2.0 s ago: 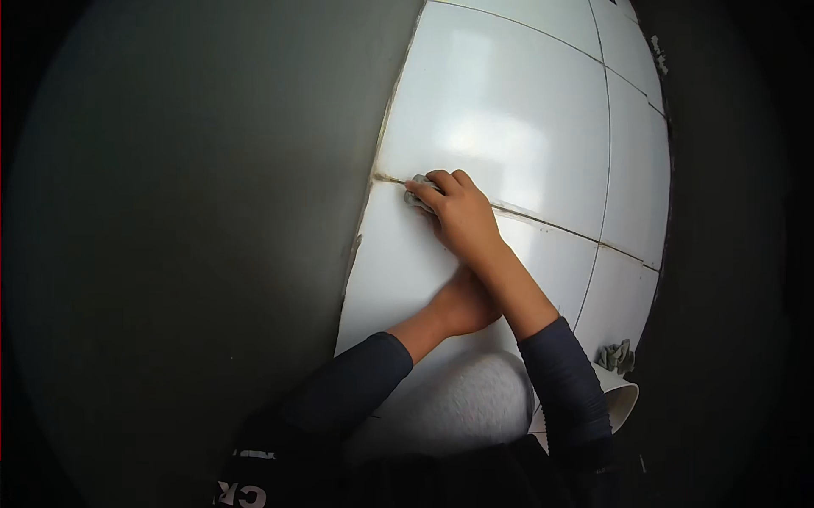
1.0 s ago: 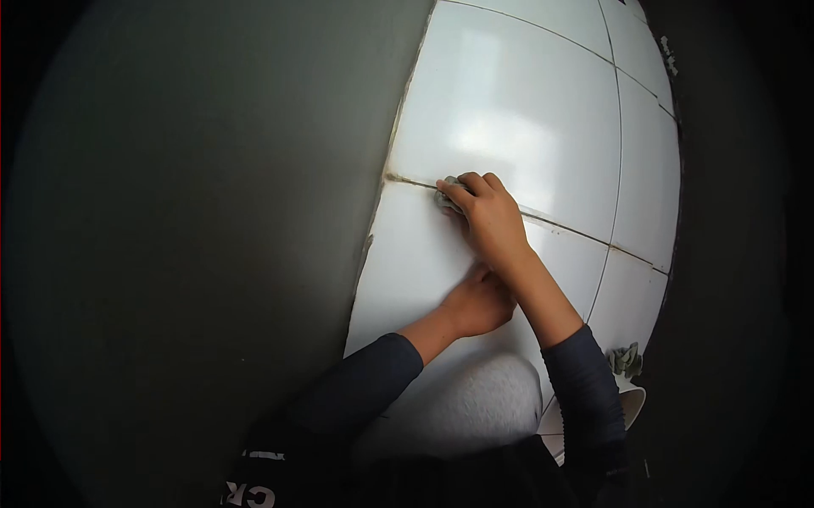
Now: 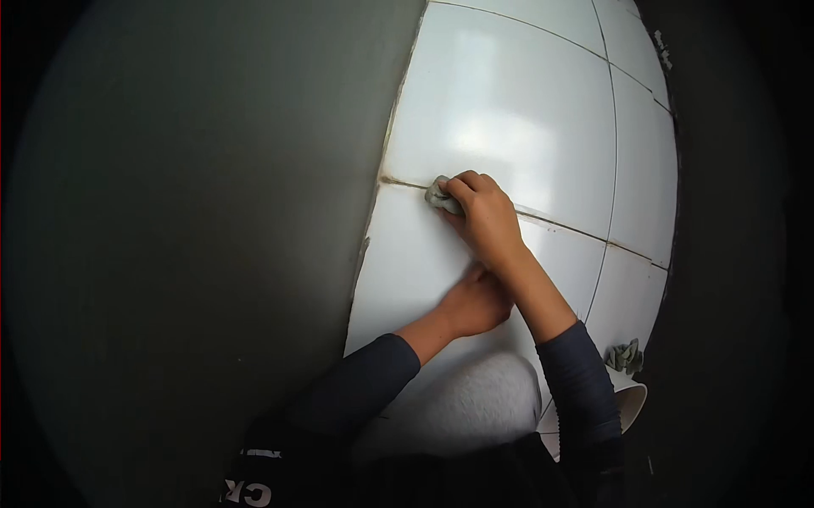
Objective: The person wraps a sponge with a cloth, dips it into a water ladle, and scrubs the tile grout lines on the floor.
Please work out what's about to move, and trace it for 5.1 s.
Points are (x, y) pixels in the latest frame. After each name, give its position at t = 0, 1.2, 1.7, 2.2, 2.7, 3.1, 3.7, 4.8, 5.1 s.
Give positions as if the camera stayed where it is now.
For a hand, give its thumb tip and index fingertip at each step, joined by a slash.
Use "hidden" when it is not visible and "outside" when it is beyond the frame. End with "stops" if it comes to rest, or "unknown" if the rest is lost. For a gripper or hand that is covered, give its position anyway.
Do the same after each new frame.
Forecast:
sponge wrapped in gray cloth: (443, 194) (459, 200) (420, 192) (425, 193) (494, 209) (463, 200) (387, 182) (416, 190) (388, 183)
right hand: (448, 210)/(446, 187) (463, 212)/(460, 189) (428, 204)/(422, 182) (433, 204)/(431, 186) (497, 220)/(497, 197) (469, 216)/(464, 189) (404, 193)/(390, 170) (432, 201)/(413, 178) (404, 193)/(387, 169)

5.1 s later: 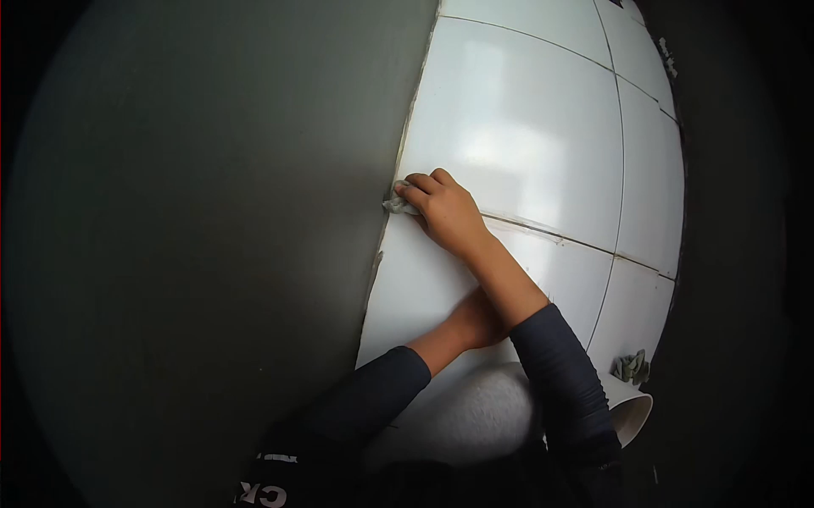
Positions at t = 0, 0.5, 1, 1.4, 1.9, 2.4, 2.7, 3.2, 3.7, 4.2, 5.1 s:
sponge wrapped in gray cloth: (401, 199) (397, 200) (396, 200) (421, 212) (421, 211) (416, 214) (433, 220) (426, 213) (405, 208) (465, 226) (556, 238)
left hand: (529, 313)/(525, 299) (528, 312)/(528, 298) (521, 312)/(522, 301) (520, 315)/(518, 305) (512, 319)/(514, 307) (520, 316)/(519, 303) (513, 314)/(516, 302) (525, 310)/(523, 299) (523, 315)/(520, 304) (520, 313)/(517, 301) (515, 320)/(513, 311)
right hand: (416, 208)/(400, 185) (412, 204)/(397, 186) (412, 201)/(397, 187) (441, 214)/(425, 196) (443, 215)/(423, 194) (438, 215)/(419, 197) (453, 229)/(434, 204) (444, 218)/(431, 198) (423, 213)/(411, 194) (472, 235)/(462, 210) (544, 245)/(536, 222)

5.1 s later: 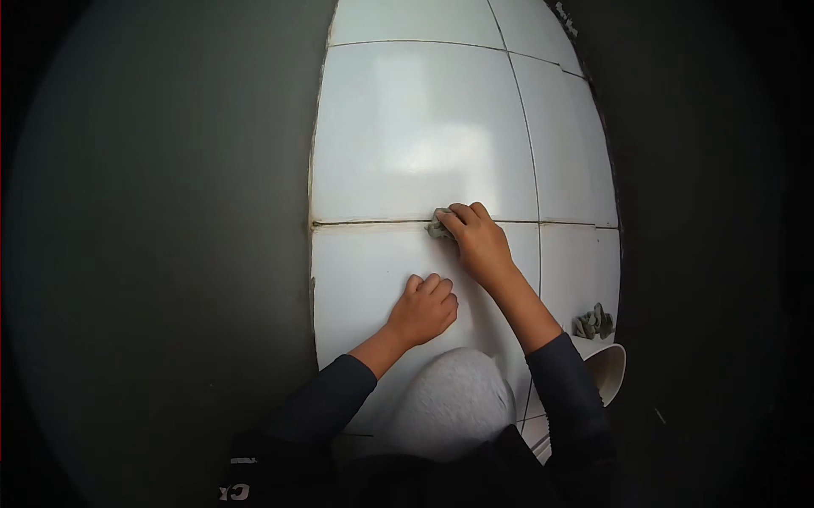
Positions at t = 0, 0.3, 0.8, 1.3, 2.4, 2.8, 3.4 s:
sponge wrapped in gray cloth: (441, 225) (543, 231) (624, 390) (585, 425) (571, 432) stops
crumpled gray-green rag: (593, 323) (593, 323) (593, 323) (593, 323) (597, 297) (614, 369) (584, 378)
left hand: (453, 309)/(448, 301) (451, 306)/(444, 308) (453, 307)/(445, 307) (451, 309)/(441, 306) (548, 388)/(545, 383) stops
right hand: (457, 233)/(443, 214) (545, 237)/(541, 215) (625, 372)/(625, 347) (567, 416)/(580, 400) (597, 293)/(601, 282) (632, 364)/(624, 354) (570, 380)/(589, 364)

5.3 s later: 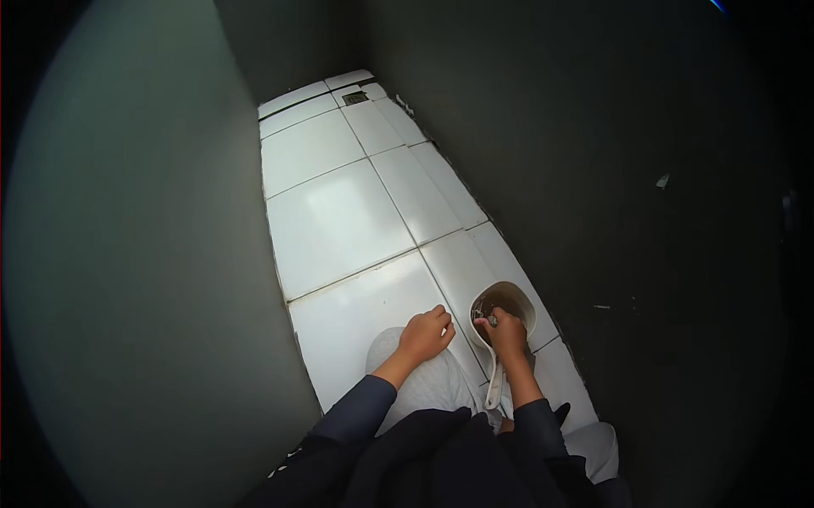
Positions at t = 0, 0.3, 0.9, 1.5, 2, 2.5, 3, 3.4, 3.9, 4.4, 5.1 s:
crumpled gray-green rag: (491, 319) (491, 320) (495, 321) (505, 304) (313, 293) (285, 304) (307, 296) (345, 279) (413, 250) (363, 251) (292, 299)
right hand: (477, 319)/(493, 318) (479, 313)/(490, 321) (485, 312)/(489, 325) (503, 285)/(502, 309) (319, 292)/(310, 277) (287, 303)/(285, 300) (313, 294)/(312, 294) (352, 278)/(349, 276) (420, 250)/(417, 248) (364, 243)/(360, 243) (291, 307)/(298, 294)

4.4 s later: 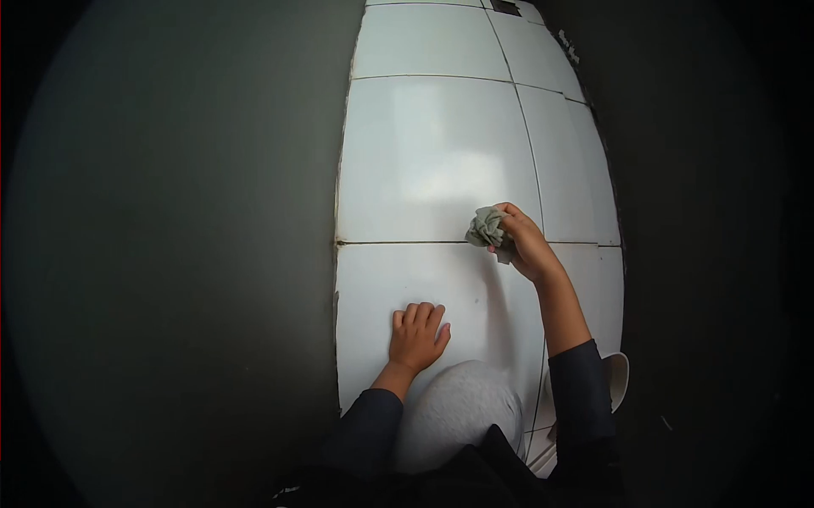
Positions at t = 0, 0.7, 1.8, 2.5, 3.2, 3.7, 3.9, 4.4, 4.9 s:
crumpled gray-green rag: (490, 231) (348, 244) (446, 237) (553, 238) (626, 268) (601, 397) (592, 389) (584, 381) (589, 372)
left hand: (446, 325)/(440, 311) (446, 331)/(435, 313) (445, 326)/(440, 309) (445, 324)/(441, 310) (445, 326)/(440, 312) (446, 315)/(436, 303) (486, 305)/(476, 301) (574, 384)/(582, 363) (572, 378)/(580, 359)
right hand: (497, 221)/(490, 215) (343, 256)/(358, 237) (455, 252)/(446, 242) (557, 249)/(552, 242) (632, 265)/(630, 263) (612, 390)/(620, 373) (580, 397)/(612, 376) (576, 385)/(593, 368) (576, 381)/(588, 369)

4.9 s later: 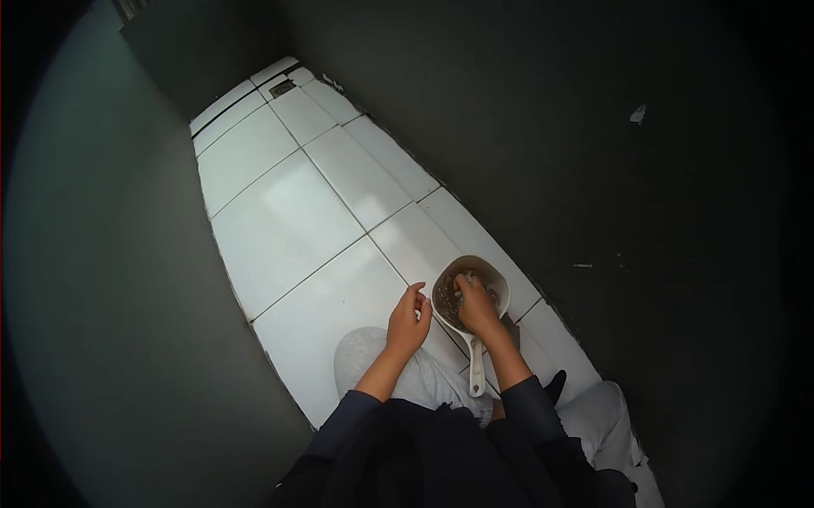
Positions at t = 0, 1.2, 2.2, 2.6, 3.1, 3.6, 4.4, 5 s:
crumpled gray-green rag: (462, 287) (464, 286) (469, 296) (471, 297) (472, 297) (477, 294) (525, 313) (512, 315)
left hand: (427, 301)/(423, 284) (428, 300)/(424, 283) (342, 302)/(339, 295) (342, 305)/(342, 303) (425, 297)/(426, 291) (446, 307)/(446, 299) (429, 313)/(431, 302) (426, 306)/(428, 296)
right hand: (457, 301)/(458, 286) (450, 292)/(453, 271) (456, 285)/(459, 297) (460, 282)/(460, 294) (461, 281)/(461, 299) (465, 277)/(466, 293) (518, 323)/(529, 314) (478, 342)/(508, 319)

